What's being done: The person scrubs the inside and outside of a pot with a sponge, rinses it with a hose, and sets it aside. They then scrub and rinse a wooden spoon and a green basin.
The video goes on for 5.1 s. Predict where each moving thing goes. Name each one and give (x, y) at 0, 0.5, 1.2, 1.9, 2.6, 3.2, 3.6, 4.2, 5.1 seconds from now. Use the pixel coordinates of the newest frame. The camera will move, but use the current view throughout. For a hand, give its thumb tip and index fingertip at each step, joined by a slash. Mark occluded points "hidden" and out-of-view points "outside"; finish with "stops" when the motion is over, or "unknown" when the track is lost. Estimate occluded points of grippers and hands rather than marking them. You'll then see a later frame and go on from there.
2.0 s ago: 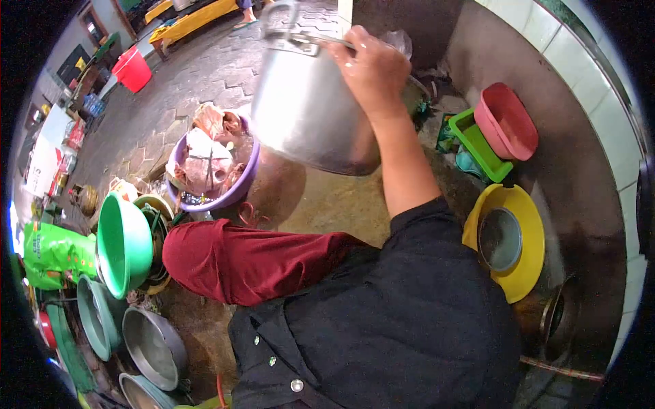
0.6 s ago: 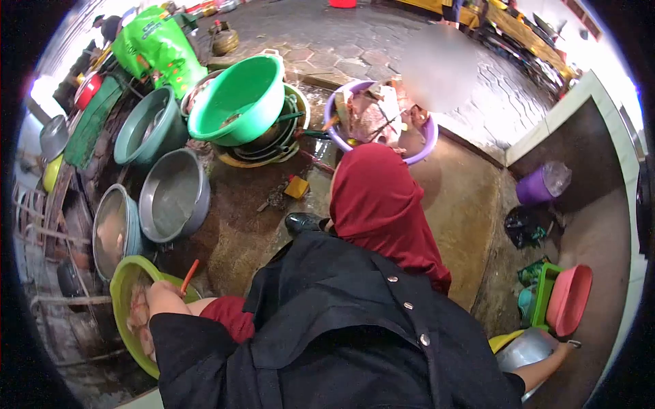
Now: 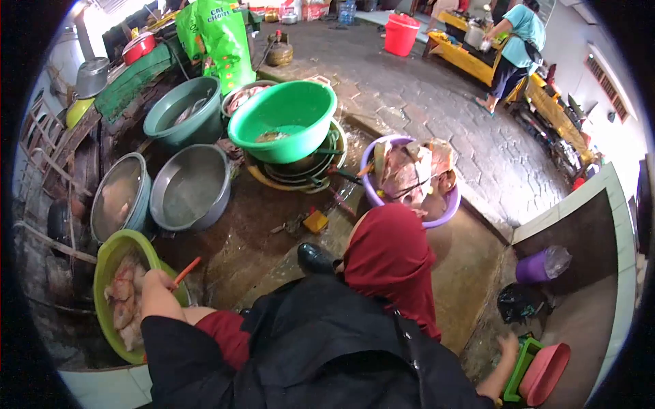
orange hose: (181, 276) (167, 271) (153, 266) (165, 281) (179, 286) (180, 311) (171, 306) (173, 291) (166, 289)
bright green plastic basin: (283, 121) (283, 121) (279, 140) (260, 251) (240, 261) stops
wooden spoon: (271, 136) (271, 136) (274, 160) (270, 265) (230, 268) (230, 268) (230, 268) (230, 272) (215, 268)
left hand: (178, 288)/(169, 291) (166, 284)/(167, 287) (152, 279)/(154, 277) (162, 295)/(164, 290) (173, 296)/(174, 293) (178, 317)/(177, 316) (168, 316)/(169, 315) (170, 299)/(171, 298) (163, 297)/(165, 302)
right hand: (497, 340)/(508, 332) (326, 117)/(340, 122) (323, 146)/(324, 146) (287, 206)/(290, 204) (229, 253)/(229, 250) (217, 302)/(221, 310) (252, 271)/(245, 257) (254, 273)/(239, 269) (268, 203)/(265, 198)

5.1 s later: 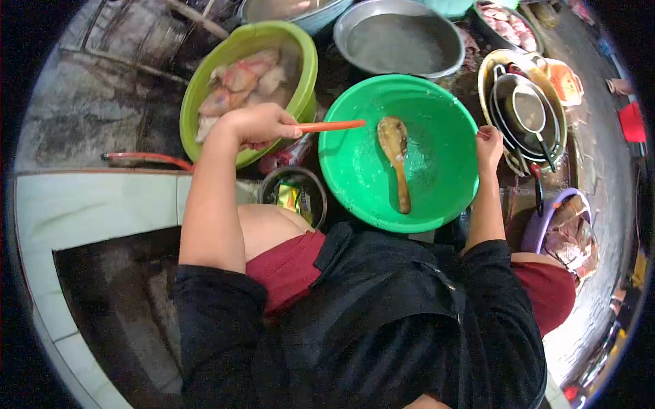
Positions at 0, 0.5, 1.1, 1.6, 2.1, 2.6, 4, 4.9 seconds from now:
orange hose: (310, 128) (306, 163) (283, 171) (274, 173) (273, 170) (276, 169) (245, 91) (249, 137)
wooden spoon: (396, 158) (392, 156) (392, 155) (392, 155) (392, 155) (392, 155) (392, 155) (382, 157)
dark scouring sponge: hidden hidden hidden hidden hidden (281, 210) (356, 170) (382, 151)
left hand: (300, 135)/(294, 138) (293, 172)/(293, 161) (269, 182)/(273, 172) (261, 180)/(266, 169) (262, 181)/(267, 169) (263, 178)/(268, 167) (233, 111)/(238, 109) (374, 150)/(377, 168)
right hand: (479, 136)/(481, 129) (385, 163)/(382, 151) (289, 214)/(277, 212) (276, 196)/(263, 193) (265, 175)/(253, 164) (285, 215)/(275, 208) (363, 171)/(354, 153) (377, 153)/(384, 148)

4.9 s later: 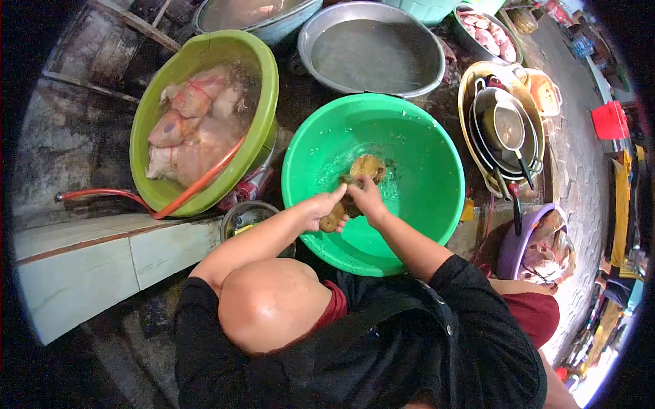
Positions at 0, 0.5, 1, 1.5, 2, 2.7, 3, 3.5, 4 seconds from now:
wooden spoon: (352, 187) (343, 191) (335, 190) (335, 181) (333, 196) (339, 203) (349, 191) (325, 157) (268, 167)
dark scouring sponge: (353, 184) (350, 183) (338, 178) (352, 167) (349, 174) (346, 173) (333, 185) (389, 158) (416, 221)
left hand: (346, 187)/(349, 204) (340, 203)/(340, 204) (333, 203)/(334, 204) (311, 192)/(312, 187) (330, 212)/(322, 209) (337, 223)/(332, 213) (335, 220)/(331, 211) (301, 211)/(301, 194) (265, 196)/(260, 180)
right hand: (348, 187)/(355, 179) (344, 190)/(344, 172) (332, 180)/(330, 171) (349, 172)/(349, 166) (342, 178)/(343, 171) (347, 166)/(349, 162) (328, 192)/(327, 181) (391, 153)/(393, 153) (415, 241)/(415, 230)

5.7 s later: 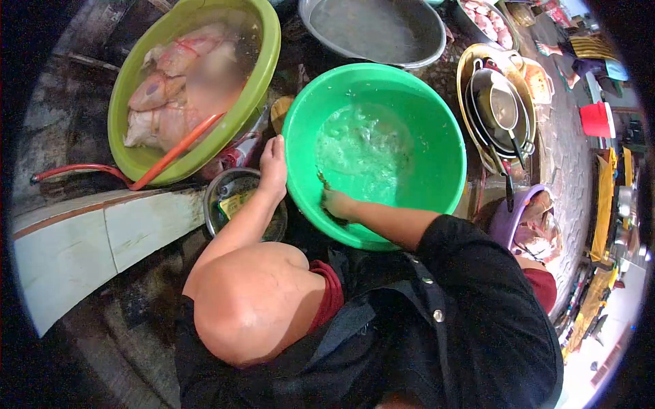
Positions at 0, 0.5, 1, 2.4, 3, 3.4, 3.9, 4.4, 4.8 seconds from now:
bright green plastic basin: (372, 155) (368, 154) (361, 157) (352, 111) (348, 110) stops
dark scouring sponge: (326, 194) (392, 78) (364, 67) (371, 96) (307, 77) (320, 127) (313, 122) (354, 73) (290, 172)
left hand: (280, 137)/(290, 138) (283, 131)/(288, 135) (290, 145)/(286, 142) (289, 82)/(284, 57) (273, 89)/(266, 65) (270, 91)/(261, 70) stops
right hand: (322, 202)/(321, 198) (396, 69)/(387, 66) (366, 69)/(362, 65) (375, 110)/(369, 90) (314, 82)/(319, 66) (323, 131)/(324, 115) (309, 131)/(313, 115) (378, 67)/(372, 68) (295, 178)/(285, 159)

